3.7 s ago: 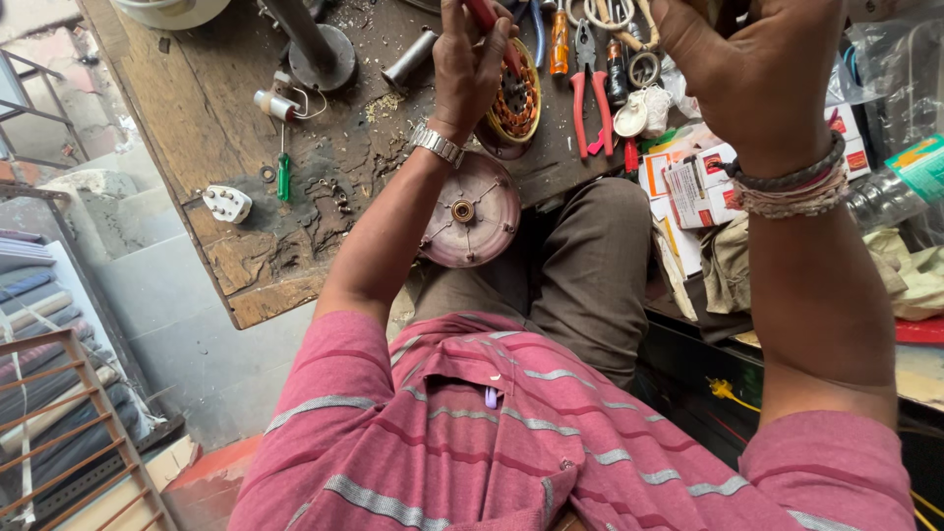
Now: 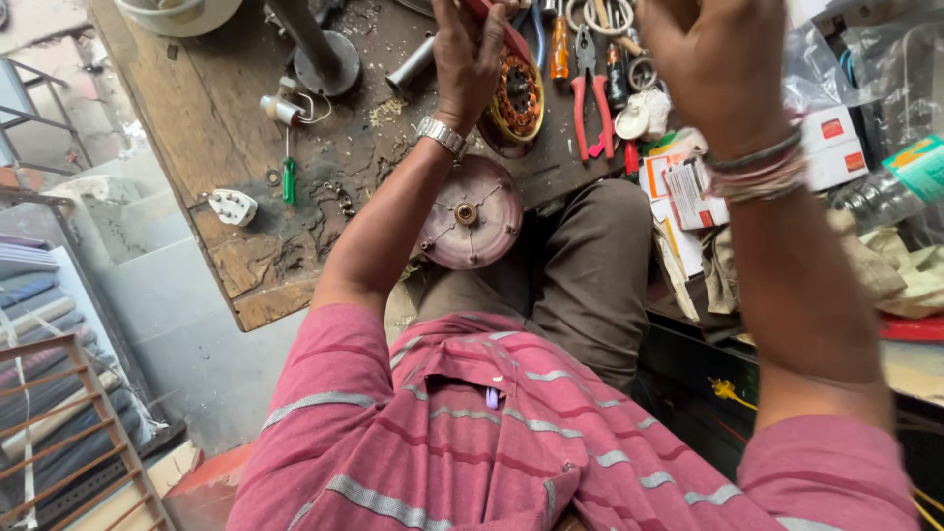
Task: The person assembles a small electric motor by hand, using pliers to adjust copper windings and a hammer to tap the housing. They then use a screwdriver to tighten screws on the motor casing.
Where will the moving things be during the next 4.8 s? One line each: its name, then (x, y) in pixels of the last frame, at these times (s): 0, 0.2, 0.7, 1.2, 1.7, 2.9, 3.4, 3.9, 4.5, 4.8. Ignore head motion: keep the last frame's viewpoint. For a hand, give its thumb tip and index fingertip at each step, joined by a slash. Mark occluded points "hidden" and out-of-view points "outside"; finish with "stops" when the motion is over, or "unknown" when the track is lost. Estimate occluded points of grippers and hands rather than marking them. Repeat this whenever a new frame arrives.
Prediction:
ball-peen hammer with wooden handle: hidden (634, 79) (631, 109) (631, 109) (628, 90) hidden hidden (577, 88) (578, 53) (576, 48)
red flat chisel: (490, 18) (503, 33) (492, 36) (494, 37) (487, 24) (490, 28) (493, 28) (491, 31) (488, 12) (486, 9)
left hand: (498, 5)/outside (492, 12)/outside (484, 21)/(464, 7) (500, 21)/(484, 4) (506, 21)/(491, 2) (511, 27)/(497, 10) (510, 29)/(493, 7) (501, 15)/outside outside (502, 1)/outside

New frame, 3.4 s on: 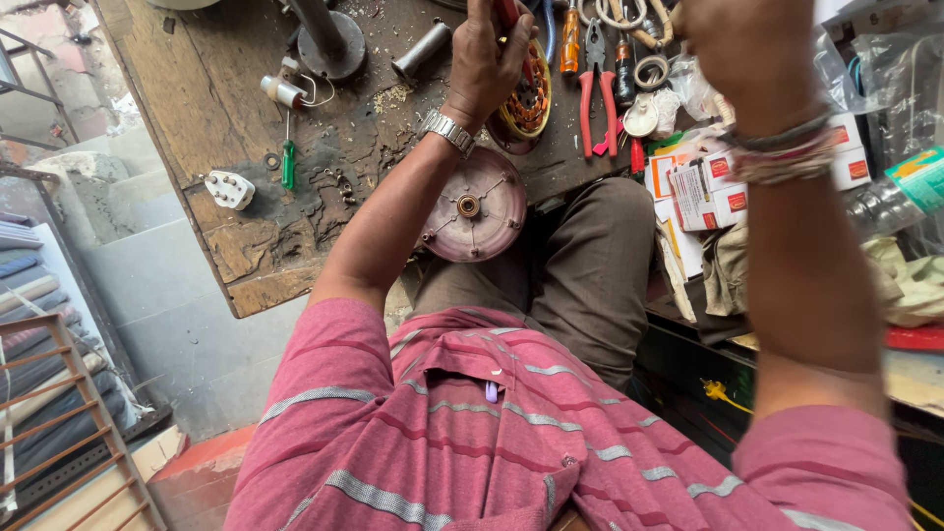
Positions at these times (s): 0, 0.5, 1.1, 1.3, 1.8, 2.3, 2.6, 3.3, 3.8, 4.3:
ball-peen hammer with wooden handle: hidden (587, 81) (589, 45) (587, 40) (595, 24) hidden hidden hidden hidden hidden
red flat chisel: (507, 15) (505, 17) outside outside outside outside outside outside stops
left hand: (524, 16)/outside (516, 1)/outside outside stops
right hand: (642, 12)/(665, 22) (533, 115)/(572, 98) (541, 78)/(576, 76) (539, 76)/(575, 73) (554, 57)/(584, 60) outside (692, 5)/(709, 4) (669, 28)/(677, 29) (673, 2)/(680, 3) outside

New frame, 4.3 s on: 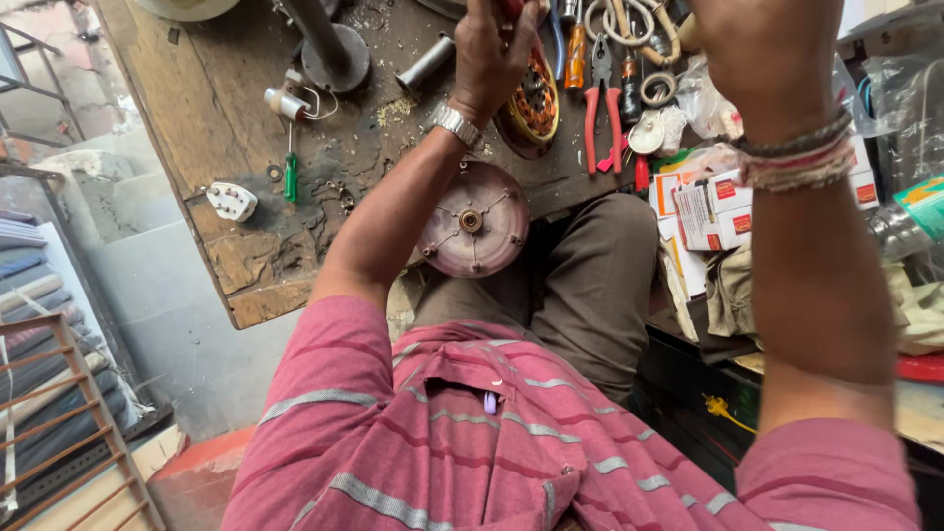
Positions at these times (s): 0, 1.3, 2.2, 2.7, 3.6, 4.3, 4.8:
ball-peen hammer with wooden handle: hidden (771, 77) (670, 74) (702, 77) (714, 81) (720, 100) (682, 87)
red flat chisel: (512, 10) (531, 63) (529, 51) (532, 49) (532, 47) (643, 165) (629, 80)
left hand: (534, 1)/outside (535, 54)/(513, 37) (527, 46)/(508, 26) (532, 46)/(516, 29) (531, 46)/(515, 31) (619, 140)/(637, 126) (631, 111)/(646, 97)
right hand: outside (738, 119)/(778, 84) (645, 113)/(650, 60) (682, 134)/(710, 80) (683, 146)/(701, 90) (698, 133)/(732, 96) (673, 101)/(691, 87)

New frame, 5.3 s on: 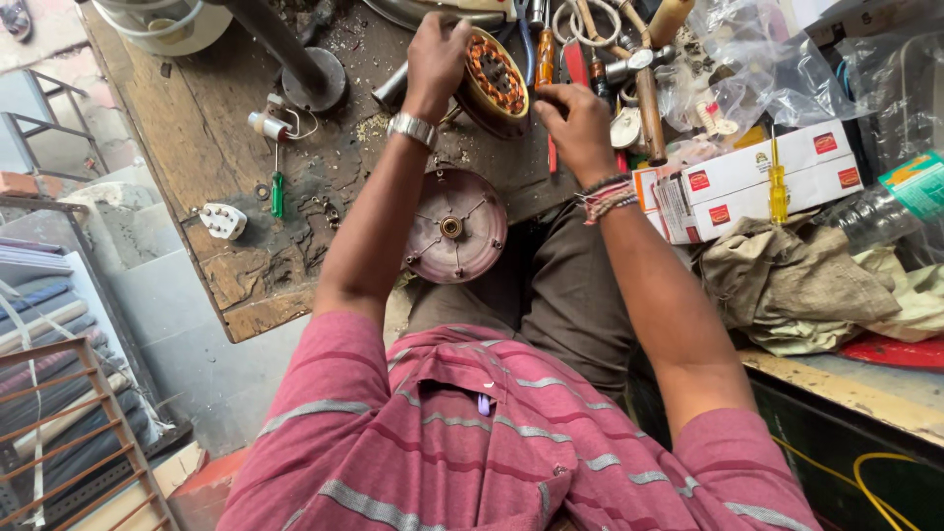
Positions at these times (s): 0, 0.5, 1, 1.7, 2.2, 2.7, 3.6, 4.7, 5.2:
red flat chisel: (577, 71) (577, 71) (577, 71) (577, 71) (595, 95) (591, 92) (482, 49) stops
motor half with copper windings and shaft: (491, 77) (525, 75) (532, 78) (521, 84) (513, 94) (486, 122) stops
left hand: (466, 24)/(456, 22) (513, 74)/(496, 30) (518, 74)/(501, 33) (507, 74)/(481, 31) (498, 86)/(469, 26) (525, 117)/(535, 79) (509, 50)/(496, 37) (510, 71)/(494, 34) (510, 71)/(494, 44)
right hand: (537, 104)/(540, 89) (524, 110)/(526, 108) (528, 114)/(531, 103) (522, 103)/(526, 91) (594, 155)/(609, 118) (604, 111)/(611, 101) (642, 124)/(663, 89) unknown

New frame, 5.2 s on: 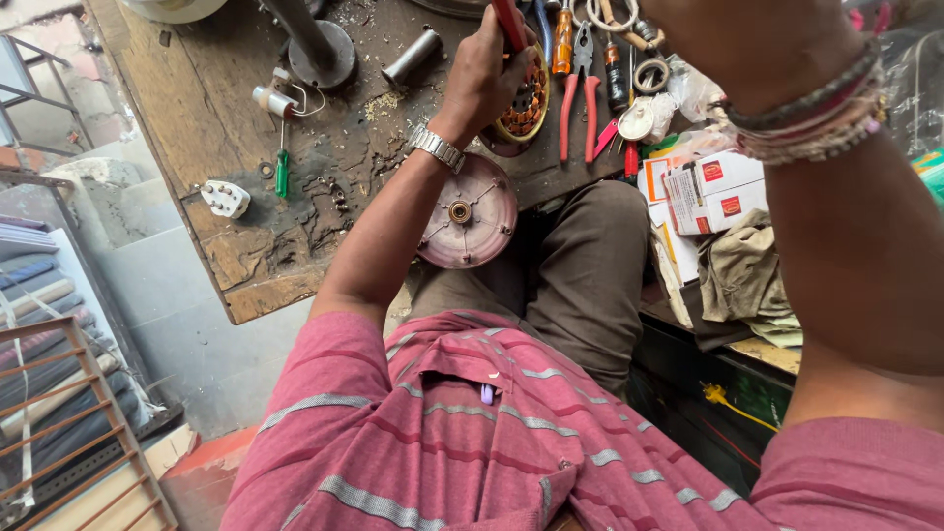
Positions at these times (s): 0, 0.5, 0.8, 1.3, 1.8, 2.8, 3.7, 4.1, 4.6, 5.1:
red flat chisel: (509, 22) (514, 26) (514, 26) (517, 29) (506, 26) (617, 98) (676, 80) stops
motor half with copper windings and shaft: (521, 97) (521, 97) (521, 97) (521, 97) (521, 97) (521, 97) (518, 81) (523, 80) (546, 80) (549, 114)
round maroon motor cover: (460, 211) (460, 211) (460, 211) (460, 211) (460, 211) (460, 211) (518, 223) (682, 140) (680, 99) (567, 121)
left hand: (530, 48)/(516, 19) (533, 54)/(520, 24) (532, 53)/(518, 21) (531, 55)/(517, 23) (530, 34)/(513, 14) (543, 142)/(547, 130) (472, 80)/(486, 84) (476, 67)/(501, 62) (438, 65)/(517, 42) (496, 95)/(524, 79)

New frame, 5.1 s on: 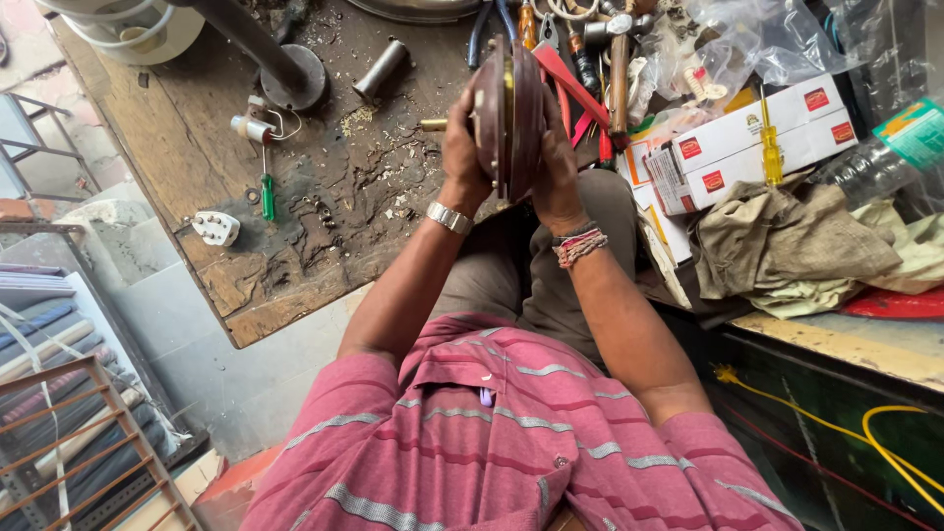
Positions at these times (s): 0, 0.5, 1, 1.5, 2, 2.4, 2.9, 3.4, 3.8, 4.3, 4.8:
ball-peen hammer with wooden handle: (619, 71) (619, 71) (619, 71) (619, 71) (619, 71) (619, 71) (619, 71) (619, 71) (619, 71) (619, 71) (606, 44)
motor half with copper windings and shaft: (494, 118) (500, 116) (516, 110) (523, 113) (520, 115) (521, 116) (525, 118) (534, 125) (540, 126) (530, 127) hidden
round maroon motor cover: (527, 118) (536, 116) (555, 110) (558, 116) (557, 118) (560, 119) (562, 123) (567, 133) (572, 135) (561, 135) hidden
left hand: (460, 97)/(488, 76) (469, 90)/(496, 76) (485, 83)/(491, 73) (488, 86)/(495, 66) (491, 89)/(494, 61) (488, 89)/(491, 62) (490, 92)/(486, 66) (498, 97)/(503, 70) (504, 100)/(508, 69) (495, 96)/(506, 72) unknown
right hand: (559, 137)/(544, 88) (562, 136)/(536, 100) (572, 128)/(541, 103) (574, 129)/(535, 109) (573, 130)/(530, 109) (571, 128)/(526, 109) (574, 120)/(529, 104) (583, 113)/(529, 100) (584, 114)/(528, 102) (581, 103)/(523, 101) (577, 79)/(610, 62)

